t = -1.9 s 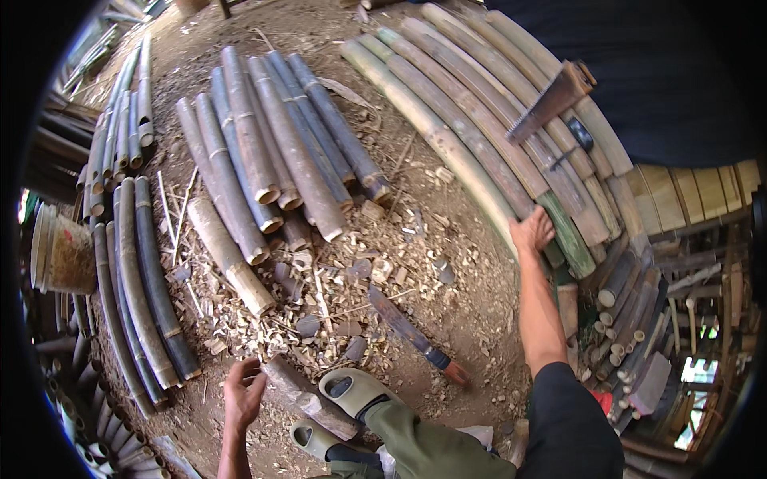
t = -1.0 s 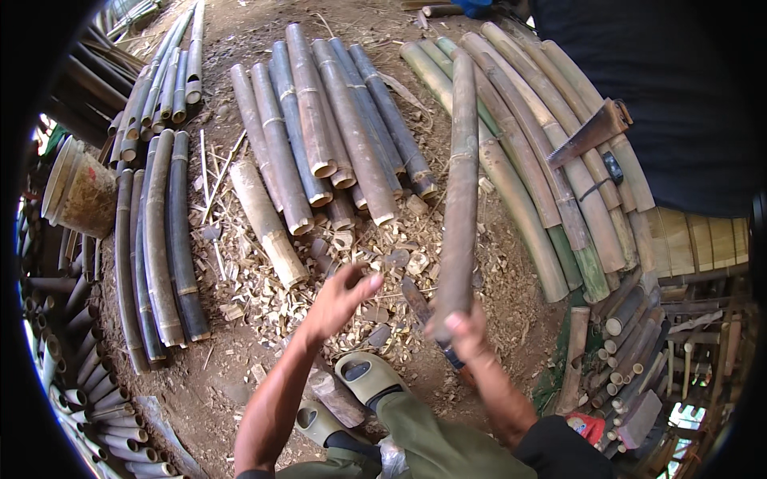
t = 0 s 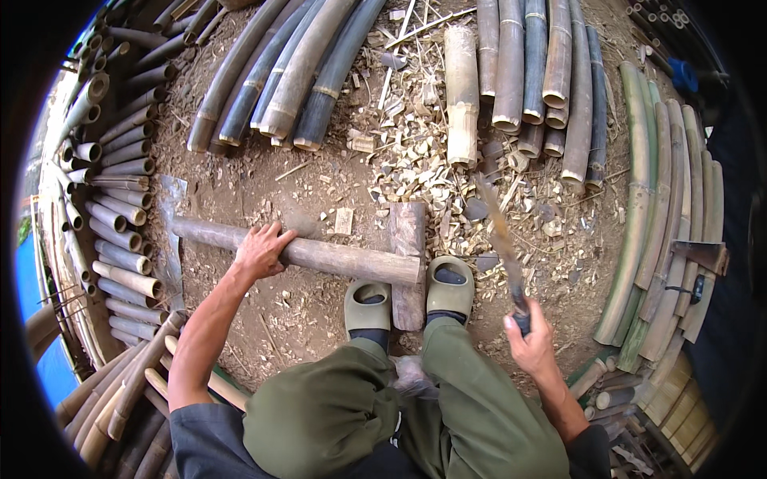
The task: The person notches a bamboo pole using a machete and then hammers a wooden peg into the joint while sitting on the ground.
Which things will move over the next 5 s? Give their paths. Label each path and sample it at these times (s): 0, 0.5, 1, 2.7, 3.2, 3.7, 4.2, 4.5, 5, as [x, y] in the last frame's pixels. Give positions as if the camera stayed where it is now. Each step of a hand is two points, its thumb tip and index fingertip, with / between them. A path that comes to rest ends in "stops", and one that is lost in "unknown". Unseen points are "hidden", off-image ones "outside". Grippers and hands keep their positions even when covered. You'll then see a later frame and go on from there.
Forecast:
machete: [508, 257] [382, 243] [423, 258] [403, 247] [383, 213] [406, 243] [417, 244] [409, 239] [386, 203]
left hand: [280, 267]/[292, 233] [319, 273]/[323, 248] [320, 274]/[328, 240] [315, 269]/[319, 245] [314, 264]/[320, 245] [320, 257]/[321, 242] [317, 279]/[323, 237] [301, 257]/[315, 231] [302, 257]/[314, 230]
right hand: [508, 319]/[518, 296] [432, 301]/[442, 281] [438, 285]/[447, 273] [439, 284]/[449, 271] [424, 284]/[434, 264] [440, 282]/[450, 269] [452, 283]/[462, 272] [445, 287]/[453, 271] [426, 285]/[436, 263]

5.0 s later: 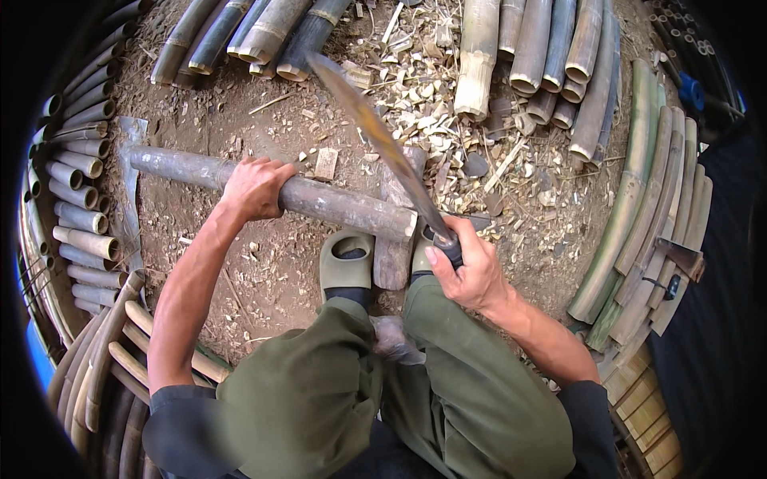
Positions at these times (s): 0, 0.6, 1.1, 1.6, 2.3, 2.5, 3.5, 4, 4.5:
grey-brown bamboo pole: [273, 188] [274, 192] [274, 195] [275, 200] stops
machete: [391, 150] [407, 196] [392, 151] [394, 172] [379, 158] [417, 205] [411, 200] [381, 171] [427, 224]
left hand: [275, 206]/[290, 175] [280, 193]/[288, 176] [279, 192]/[285, 177] [276, 212]/[291, 184] [281, 203]/[291, 182] [285, 203]/[293, 180] [281, 222]/[290, 185] [281, 218]/[287, 195] [288, 208]/[291, 185]
right hand: [427, 249]/[438, 224] [439, 247]/[448, 237] [429, 248]/[442, 226] [437, 262]/[449, 236] [431, 260]/[445, 239] [452, 255]/[465, 239] [444, 246]/[452, 230] [429, 249]/[440, 228] [432, 244]/[443, 225]

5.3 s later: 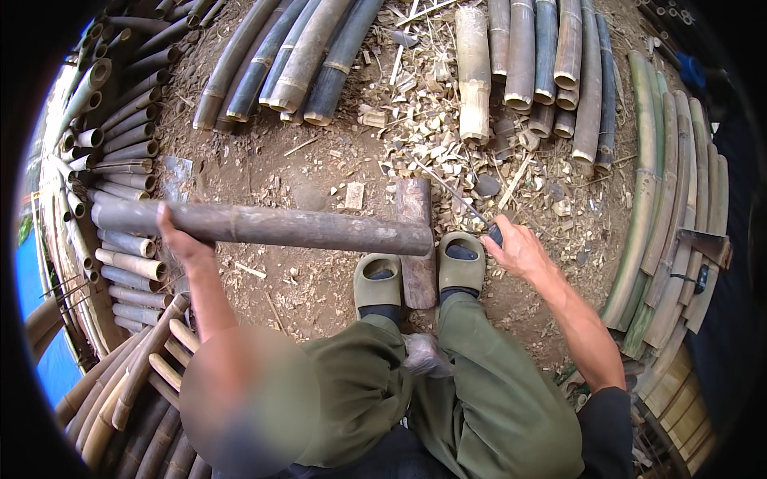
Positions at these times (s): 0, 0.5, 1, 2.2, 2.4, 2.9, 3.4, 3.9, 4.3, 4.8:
grey-brown bamboo pole: [264, 225] [311, 240] [308, 243] [307, 248] [305, 248] [309, 246] [309, 227] [306, 231] stops
machete: [458, 198] [432, 228] [392, 209] [415, 242] [403, 216] [422, 219] [417, 223] [400, 206] [391, 197] [426, 232]
left hand: [162, 202]/[176, 201] [261, 210]/[225, 202] [328, 261]/[330, 233] [326, 249]/[326, 231] [326, 252]/[326, 234] [318, 265]/[329, 231] [316, 245]/[324, 221] [318, 249]/[323, 224] [322, 235]/[321, 218] [319, 227]/[320, 217]
right hand: [486, 240]/[498, 230] [466, 273]/[474, 254] [440, 270]/[451, 250] [433, 270]/[443, 250] [441, 256]/[450, 244] [455, 262]/[465, 251] [450, 260]/[457, 246] [440, 258]/[450, 241] [435, 260]/[445, 244] [447, 255]/[457, 240]

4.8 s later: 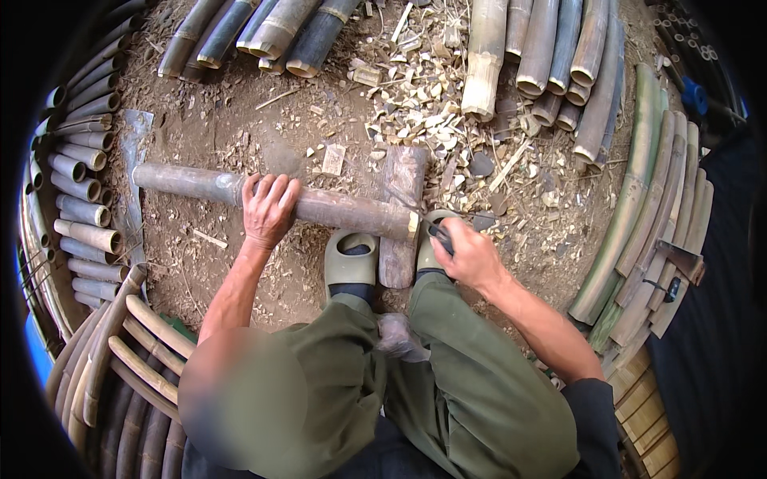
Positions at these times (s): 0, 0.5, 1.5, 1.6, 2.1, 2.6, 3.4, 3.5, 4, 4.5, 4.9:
machete: [415, 210] [397, 200] [382, 158] [429, 227] [405, 195] [415, 203] [412, 202] [405, 199] [397, 158] [406, 208] [418, 203]
left hand: [292, 193]/[294, 182] [292, 214]/[300, 188] [287, 212]/[298, 189] [287, 211]/[299, 187] [295, 201]/[298, 185] [290, 225]/[299, 182] [288, 220]/[296, 189] [287, 222]/[294, 192] [289, 217]/[292, 190] [289, 209]/[293, 192] [291, 209]/[294, 192]
right hand: [436, 237]/[447, 221] [439, 247]/[450, 232] [425, 254]/[438, 228] [434, 247]/[445, 235] [442, 248]/[453, 234] [449, 247]/[459, 234] [448, 246]/[459, 230] [444, 253]/[457, 237] [445, 249]/[456, 225] [446, 247]/[458, 234] [457, 253]/[469, 238]

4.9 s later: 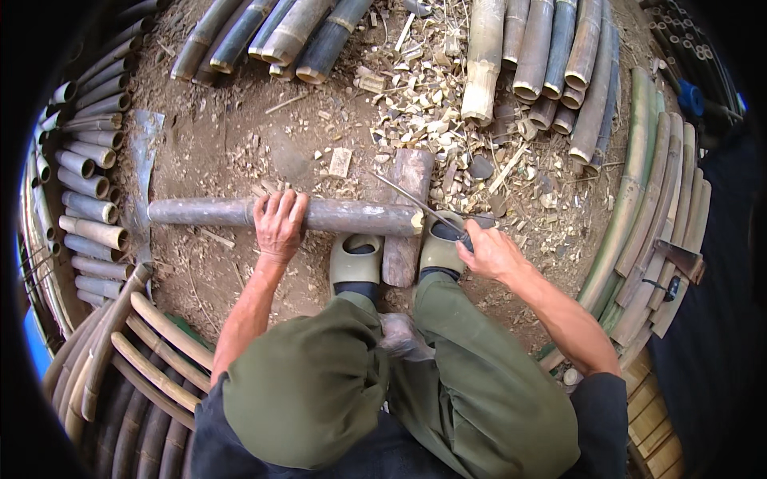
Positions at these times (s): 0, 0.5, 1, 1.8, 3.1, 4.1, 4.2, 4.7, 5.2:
grey-brown bamboo pole: [285, 213] [298, 198] [511, 264] [499, 268] [496, 265] [493, 259] stops
machete: [422, 206] [571, 252] [574, 245] [494, 258] [520, 229] [529, 230] [546, 202] [548, 198] [522, 202]
left hand: [299, 210]/[303, 192] [225, 223]/[230, 181] [502, 291]/[482, 261] [467, 274]/[471, 301] [466, 275]/[470, 298] [460, 273]/[465, 297] [462, 274]/[464, 295] [462, 272]/[473, 298] [452, 267]/[469, 296]
right hand: [459, 254]/[470, 239] [545, 284]/[543, 283] [549, 286]/[555, 280] [516, 301]/[512, 289] [527, 270]/[517, 275] [524, 284]/[515, 278] [527, 274]/[516, 275] [531, 261]/[518, 260] [525, 258]/[516, 259]

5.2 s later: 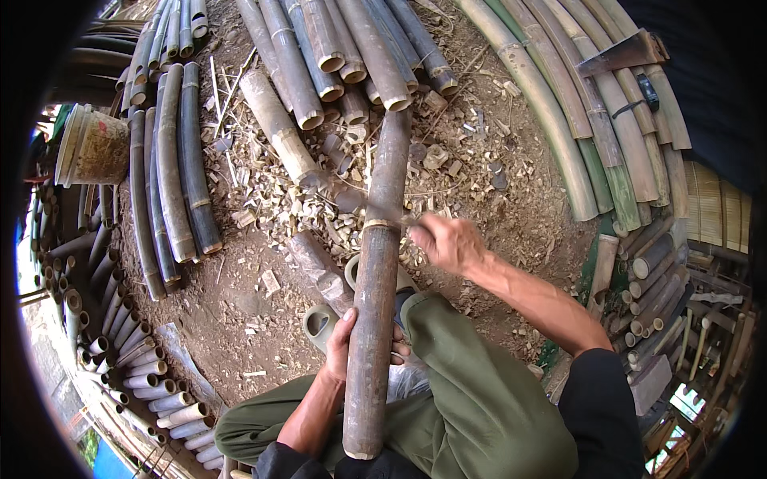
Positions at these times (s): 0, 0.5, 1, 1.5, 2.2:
grey-brown bamboo pole: [379, 273] [373, 276] [365, 279] stops
machete: [369, 204] [360, 228] [350, 247] [336, 283] [352, 241]
left hand: [343, 309]/[393, 313] [333, 310]/[387, 313] [333, 310]/[384, 312] [334, 309]/[385, 315] [326, 308]/[380, 316]
right hand: [408, 246]/[426, 243] [399, 253]/[416, 247] [398, 254]/[413, 250] stops

